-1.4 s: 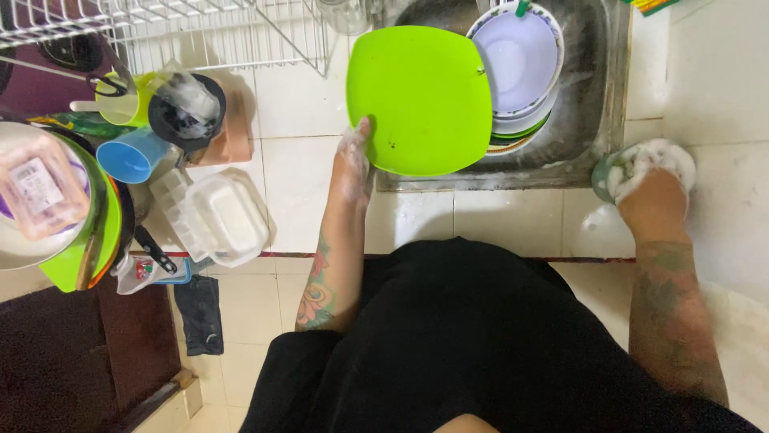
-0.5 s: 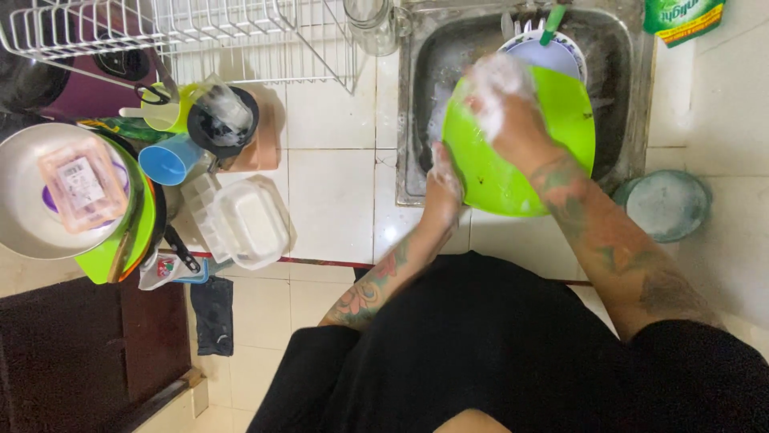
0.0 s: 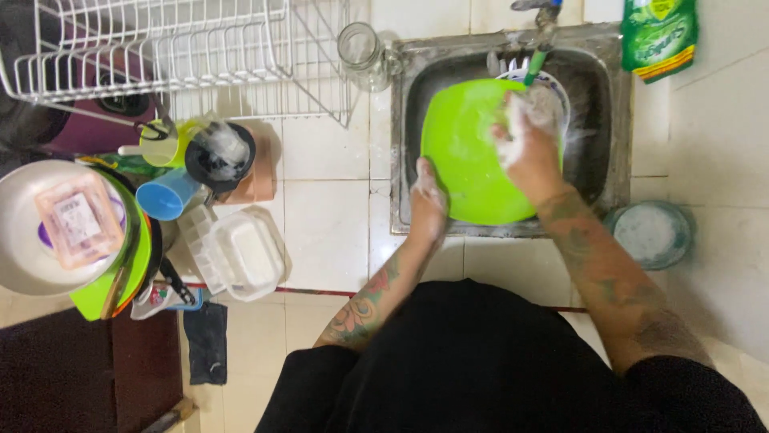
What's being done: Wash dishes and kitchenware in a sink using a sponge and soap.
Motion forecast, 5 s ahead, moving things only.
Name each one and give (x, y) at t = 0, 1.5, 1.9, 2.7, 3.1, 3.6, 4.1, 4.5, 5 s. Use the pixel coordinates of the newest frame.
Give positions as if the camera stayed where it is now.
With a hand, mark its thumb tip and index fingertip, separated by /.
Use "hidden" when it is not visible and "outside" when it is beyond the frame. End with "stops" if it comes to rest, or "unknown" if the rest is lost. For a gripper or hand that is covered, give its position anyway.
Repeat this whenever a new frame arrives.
lime green square plate: (490, 153) (520, 160) (514, 160) (505, 169) (495, 181) (486, 152) (501, 143) (488, 154) (468, 151)
soapy yellow-green sponge: (536, 113) (490, 128) (522, 111) (482, 123) (502, 100) (516, 105) (516, 99) (489, 152) (475, 178)
left hand: (421, 162)/(438, 161) (442, 156)/(454, 158) (440, 158)/(462, 161) (457, 184)/(466, 194) (459, 191)/(477, 184) (428, 150)/(458, 147) (429, 144)/(462, 145) (420, 162)/(456, 157) (404, 161)/(427, 160)
right hand: (495, 137)/(507, 105) (478, 147)/(489, 107) (497, 128)/(510, 95) (462, 137)/(474, 100) (476, 98)/(478, 85) (484, 126)/(498, 93) (472, 135)/(486, 93) (508, 138)/(501, 104) (456, 202)/(447, 173)

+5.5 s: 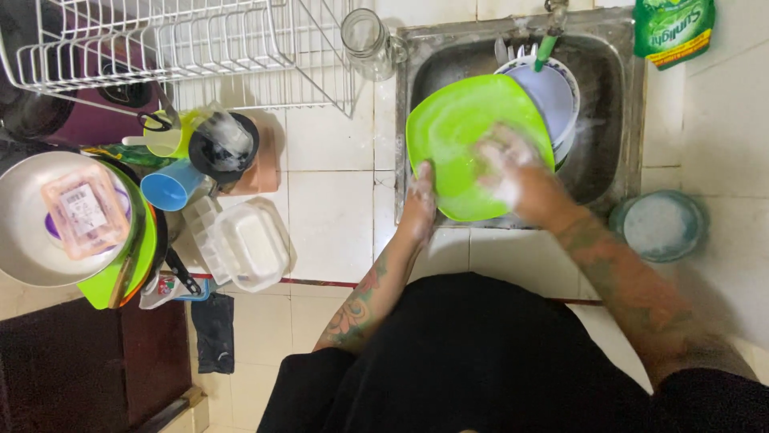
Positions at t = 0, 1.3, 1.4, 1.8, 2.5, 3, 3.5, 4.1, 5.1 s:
lime green square plate: (479, 148) (500, 160) (503, 155) (462, 129) (506, 160) (518, 118) (533, 121) (522, 129) (510, 127)
soapy yellow-green sponge: (506, 154) (540, 105) (522, 108) (517, 105) (467, 147) (630, 91) (480, 138) (619, 54) (581, 41)
left hand: (423, 160)/(434, 156) (443, 171)/(450, 161) (447, 168)/(456, 159) (409, 143)/(419, 139) (453, 145)/(464, 148) (446, 135)/(425, 135) (455, 158)/(452, 126) (463, 162)/(466, 145) (473, 154)/(477, 134)
right hand: (477, 189)/(470, 155) (497, 124)/(499, 86) (489, 128)/(502, 92) (486, 130)/(492, 99) (452, 166)/(448, 133) (585, 100)/(590, 75) (454, 164)/(449, 142) (601, 36)/(601, 26) (541, 59)/(539, 27)

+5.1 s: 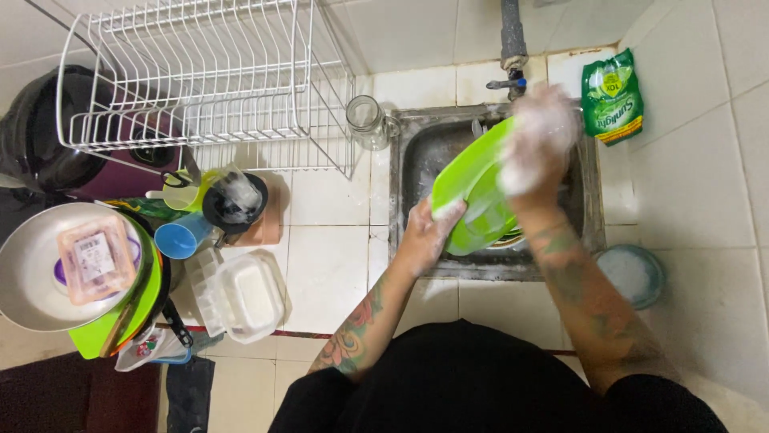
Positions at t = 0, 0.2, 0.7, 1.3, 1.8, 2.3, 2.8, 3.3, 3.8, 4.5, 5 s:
lime green square plate: (493, 184) (504, 175) (516, 160) (490, 167) (466, 148) (476, 153) (486, 159) (474, 141) (469, 195) (456, 208) (468, 208)
soapy yellow-green sponge: (543, 120) (494, 154) (491, 136) (568, 103) (552, 132) (551, 130) (572, 115) (555, 136) (561, 151) (492, 201) (498, 188)
left hand: (463, 205)/(466, 190) (460, 205)/(466, 188) (474, 197)/(477, 182) (434, 182)/(446, 169) (395, 167)/(405, 152) (403, 166)/(415, 154) (417, 173)/(433, 160) (390, 166)/(418, 147) (411, 197)/(431, 191) (396, 206)/(420, 214) (410, 213)/(433, 222)
right hand: (514, 131)/(511, 109) (454, 170)/(456, 148) (515, 104)/(518, 99) (536, 97)/(540, 80) (516, 142)/(515, 117) (506, 143)/(525, 103) (509, 134)/(525, 94) (523, 138)/(546, 114) (541, 139)/(555, 119) (467, 224)/(466, 194) (468, 211)/(472, 175)

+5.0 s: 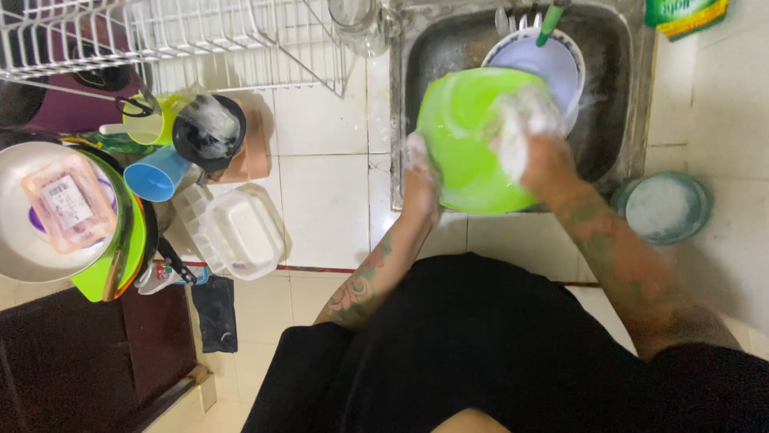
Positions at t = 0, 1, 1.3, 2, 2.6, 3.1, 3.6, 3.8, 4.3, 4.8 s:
lime green square plate: (487, 141) (501, 138) (476, 136) (514, 148) (516, 147) (515, 145) (494, 147) (490, 135) (488, 154) (494, 98)
soapy yellow-green sponge: (525, 117) (527, 111) (497, 151) (513, 96) (479, 119) (487, 115) (533, 94) (475, 137) (467, 135) (603, 90)
left hand: (418, 149)/(445, 158) (427, 139)/(451, 136) (405, 144)/(428, 135) (435, 135)/(462, 138) (446, 157)/(458, 151) (484, 184)/(479, 176) (471, 186)/(471, 168) (452, 164)/(457, 156) (437, 159)/(452, 158) (431, 138)/(416, 133)
right hand: (487, 147)/(493, 101) (482, 134)/(491, 92) (467, 176)/(467, 137) (479, 137)/(481, 98) (476, 175)/(455, 107) (470, 143)/(461, 107) (507, 115)/(508, 74) (465, 178)/(449, 128) (454, 163)/(449, 117) (543, 115)/(558, 68)

